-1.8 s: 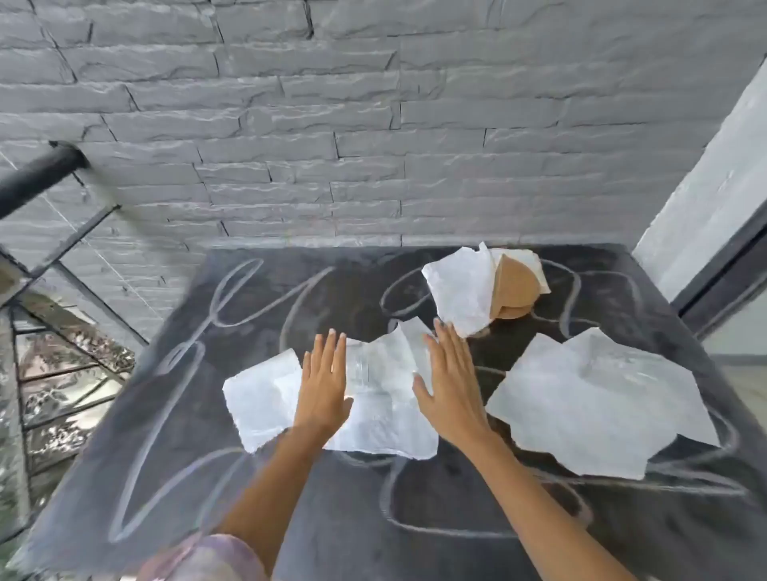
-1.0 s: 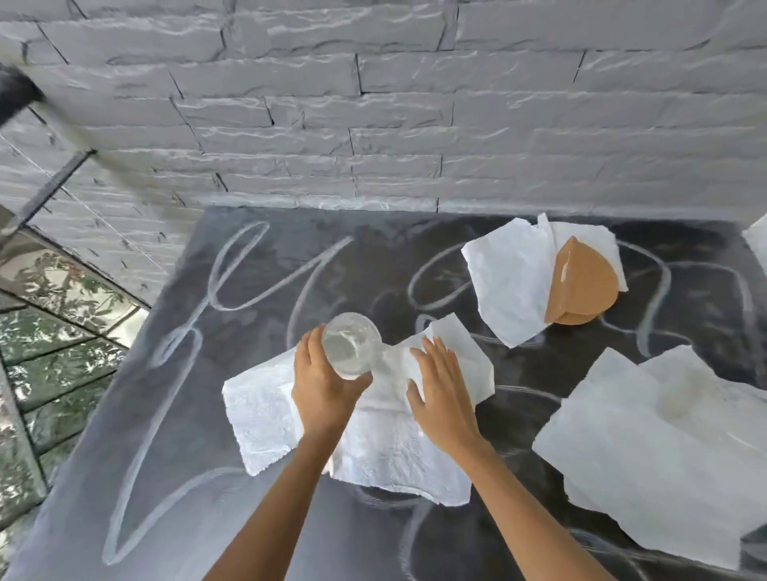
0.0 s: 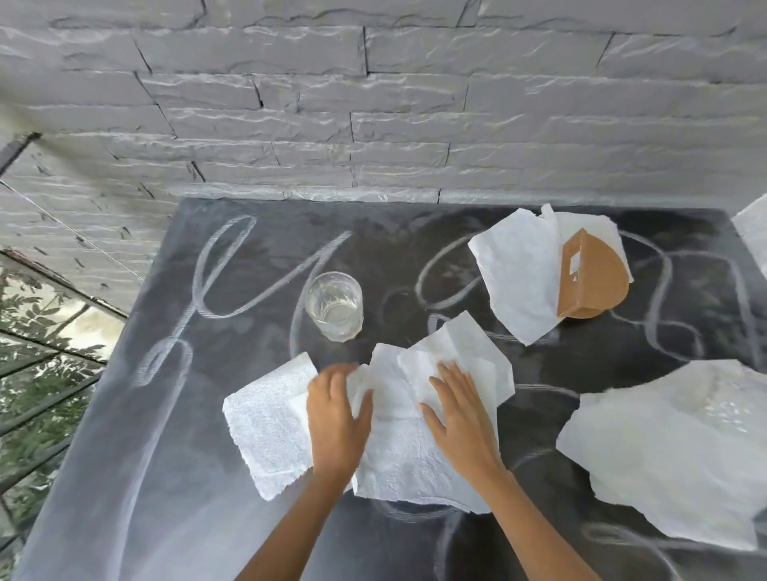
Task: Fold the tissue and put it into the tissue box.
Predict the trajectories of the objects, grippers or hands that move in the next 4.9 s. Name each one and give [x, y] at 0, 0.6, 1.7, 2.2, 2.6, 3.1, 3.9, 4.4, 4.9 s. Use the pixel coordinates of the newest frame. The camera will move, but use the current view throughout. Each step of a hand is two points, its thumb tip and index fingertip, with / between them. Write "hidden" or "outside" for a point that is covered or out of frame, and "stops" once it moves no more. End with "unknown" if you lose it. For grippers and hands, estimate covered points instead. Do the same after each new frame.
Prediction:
bunch of white tissues: [401, 425] [412, 424] [388, 435] [381, 432] [378, 442] [319, 444] [284, 506] [303, 490] [316, 489]
left hand: [369, 394]/[355, 366] [382, 439]/[384, 406] [354, 419]/[368, 434] [346, 427]/[358, 432] [356, 423]/[377, 422] [275, 434]/[312, 442] [233, 491]/[246, 485] [251, 481]/[264, 473] [269, 477]/[281, 475]
right hand: [424, 406]/[432, 381] [440, 402]/[436, 393] [465, 418]/[522, 386] [525, 361]/[523, 377] [425, 377]/[430, 392] [289, 462]/[286, 428] [391, 442]/[382, 436] [429, 381]/[436, 359] [341, 369]/[341, 372]

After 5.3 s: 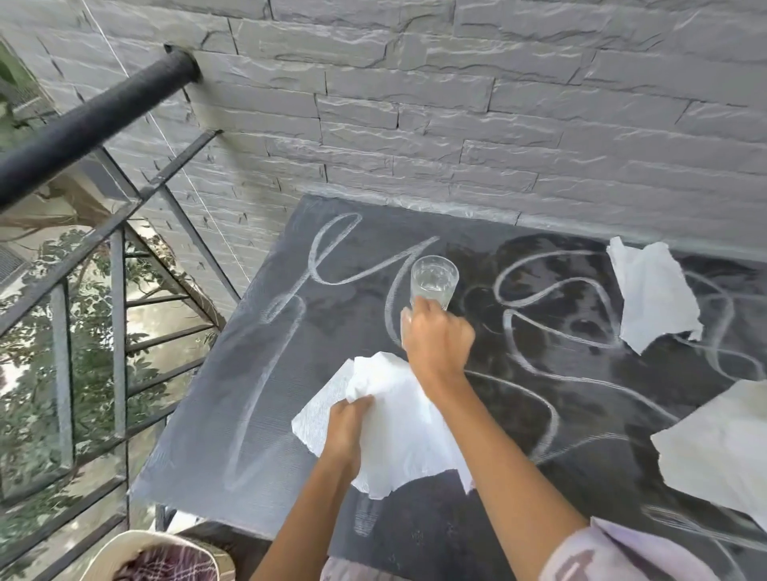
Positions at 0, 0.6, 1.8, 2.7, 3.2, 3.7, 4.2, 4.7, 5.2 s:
clear patterned glass: outside outside outside outside outside outside outside outside [741, 378]
bunch of white tissues: [395, 425] [396, 413] [333, 411] [393, 396] [484, 368] [531, 364] [641, 389] [670, 400] [627, 391]
left hand: [372, 403]/[378, 405] [366, 400]/[376, 404] [292, 390]/[302, 391] [364, 366]/[371, 374] [458, 359]/[471, 362] [534, 356]/[552, 374] [636, 357]/[647, 369] [657, 369]/[666, 375] [610, 363]/[613, 368]
right hand: [419, 332]/[421, 327] [375, 413]/[377, 407] [387, 413]/[394, 403] [555, 326]/[554, 325] [471, 397]/[461, 344] [547, 412]/[538, 383] [754, 439]/outside outside [731, 405]/[751, 347]

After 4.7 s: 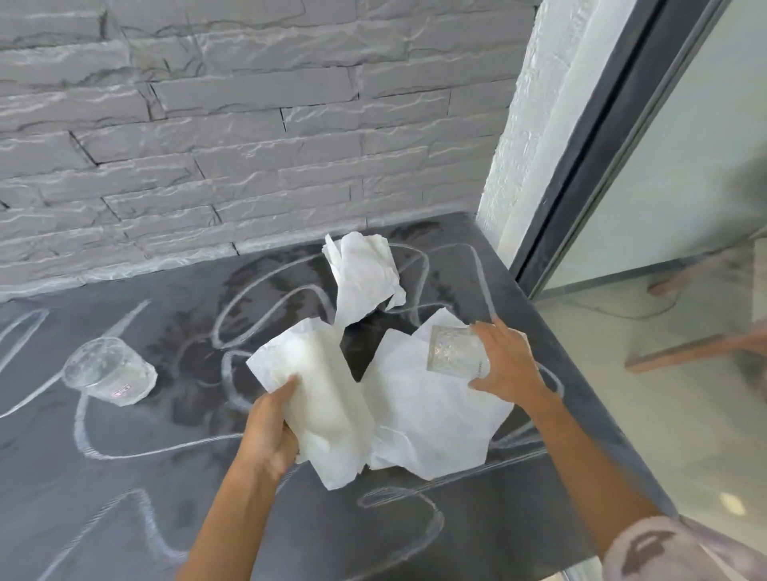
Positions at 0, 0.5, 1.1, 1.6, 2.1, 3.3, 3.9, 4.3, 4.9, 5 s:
clear patterned glass: [459, 352] [392, 341] [270, 347] stops
bunch of white tissues: [321, 399] [286, 408] [204, 439] [239, 442] [286, 446] [386, 425] [365, 426] [363, 430] [380, 422] [387, 415]
white tissue sheet: [431, 407] [431, 407] [431, 407] [431, 407] [431, 407] [458, 395] [461, 396] [461, 396] [448, 398] [491, 385]
left hand: [301, 375]/[313, 376] [256, 391]/[272, 390] [169, 431]/[186, 424] [223, 419]/[243, 418] [271, 418]/[287, 420] [372, 400]/[386, 400] [355, 401]/[368, 402] [346, 405]/[355, 404] [367, 395]/[376, 393] [373, 393]/[384, 391]
right hand: [468, 381]/[472, 324] [388, 370]/[392, 310] [256, 370]/[275, 309] [355, 383]/[374, 356] [395, 419]/[395, 405] [461, 366]/[464, 372] [384, 404]/[381, 397] [492, 369]/[507, 365] [465, 349]/[466, 360] [434, 363]/[440, 377]

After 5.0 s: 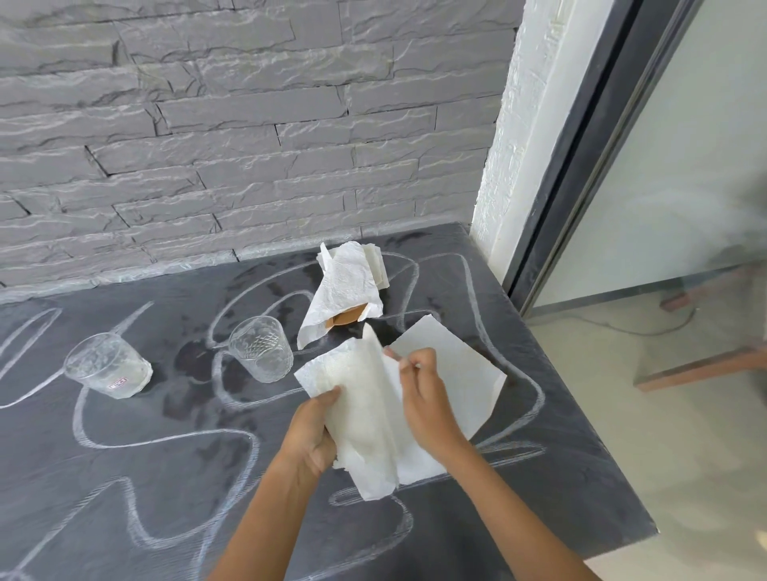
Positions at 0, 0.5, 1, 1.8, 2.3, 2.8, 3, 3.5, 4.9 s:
bunch of white tissues: [357, 413] [364, 398] [354, 413] [369, 378] [304, 416] [302, 428] [298, 428] [272, 414] [175, 401]
white tissue sheet: [453, 383] [453, 383] [433, 389] hidden hidden hidden hidden hidden hidden
left hand: [344, 391]/[355, 389] [370, 374]/[371, 382] [346, 387]/[345, 380] [338, 368]/[354, 365] [287, 397]/[294, 393] [264, 408]/[274, 400] [261, 407]/[272, 401] [255, 390]/[277, 386] [138, 395]/[158, 385]
right hand: [401, 362]/[404, 375] [352, 429]/[353, 431] [481, 371]/[506, 367] [356, 394]/[332, 359] [324, 392]/[325, 393] [419, 410]/[433, 418] [415, 393]/[415, 400] [266, 401]/[277, 366] [280, 350]/[270, 351]

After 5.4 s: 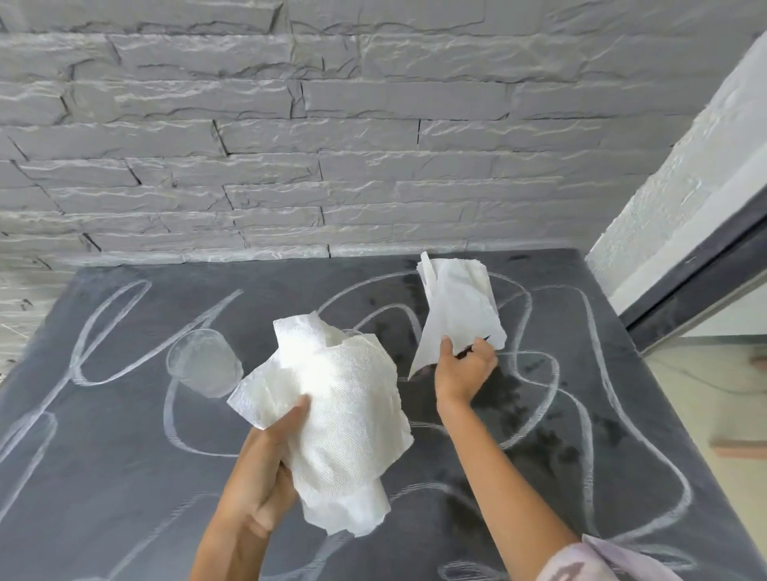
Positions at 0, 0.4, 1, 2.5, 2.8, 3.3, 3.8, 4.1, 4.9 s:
wooden tissue holder: [456, 332] [456, 332] [456, 332] [504, 413] stops
bunch of white tissues: [338, 416] [387, 395] [382, 392] [390, 434] [393, 411] [401, 384] [399, 385] [399, 386] [384, 377]
white tissue sheet: [458, 309] [459, 302] [400, 288] [416, 304] stops
folded white tissue: hidden hidden [467, 281] [467, 281] [467, 281] [462, 278] [499, 265] [417, 355] hidden
left hand: [312, 403]/[328, 392] [362, 374]/[373, 368] [361, 375]/[369, 366] [375, 404]/[382, 396] [380, 380]/[382, 372] [386, 355]/[388, 348] [385, 356]/[388, 349] [382, 362]/[390, 355] [373, 357]/[374, 348]
right hand: [441, 341]/[461, 343] [479, 316]/[480, 321] [383, 293]/[384, 297] [503, 433]/[525, 424] [473, 323]/[482, 326] [482, 299]/[497, 303] [495, 292]/[504, 291] [430, 398]/[430, 374] [449, 305]/[467, 308]

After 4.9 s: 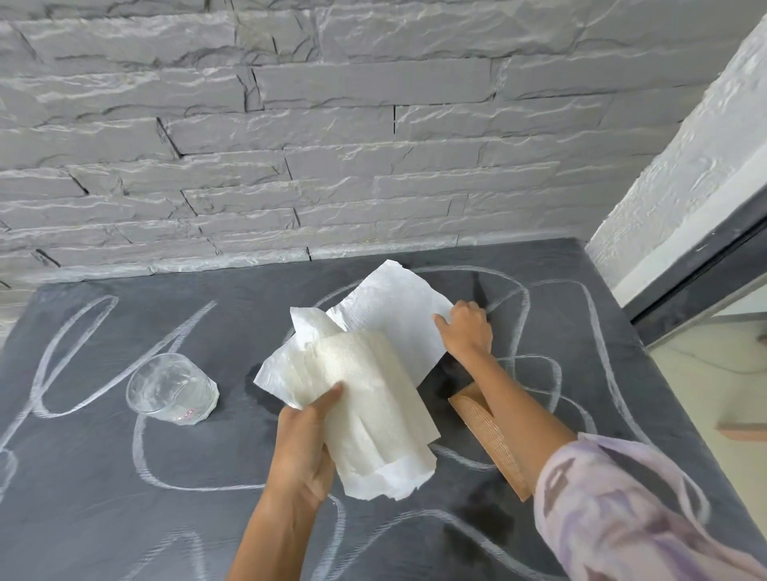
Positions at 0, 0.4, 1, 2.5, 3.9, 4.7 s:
bunch of white tissues: [362, 407] [357, 403] [364, 443] [367, 474] [560, 477] [542, 412]
white tissue sheet: [398, 311] [401, 314] [381, 345] hidden hidden hidden
left hand: [348, 385]/[350, 373] [343, 383]/[345, 369] [350, 399]/[369, 388] [279, 444]/[287, 427] [494, 412]/[474, 389] [494, 364]/[497, 348]
right hand: [437, 311]/[457, 312] [448, 307]/[448, 313] [383, 417]/[362, 424] [442, 471]/[499, 394] [645, 470]/[679, 494] [597, 458]/[625, 445]

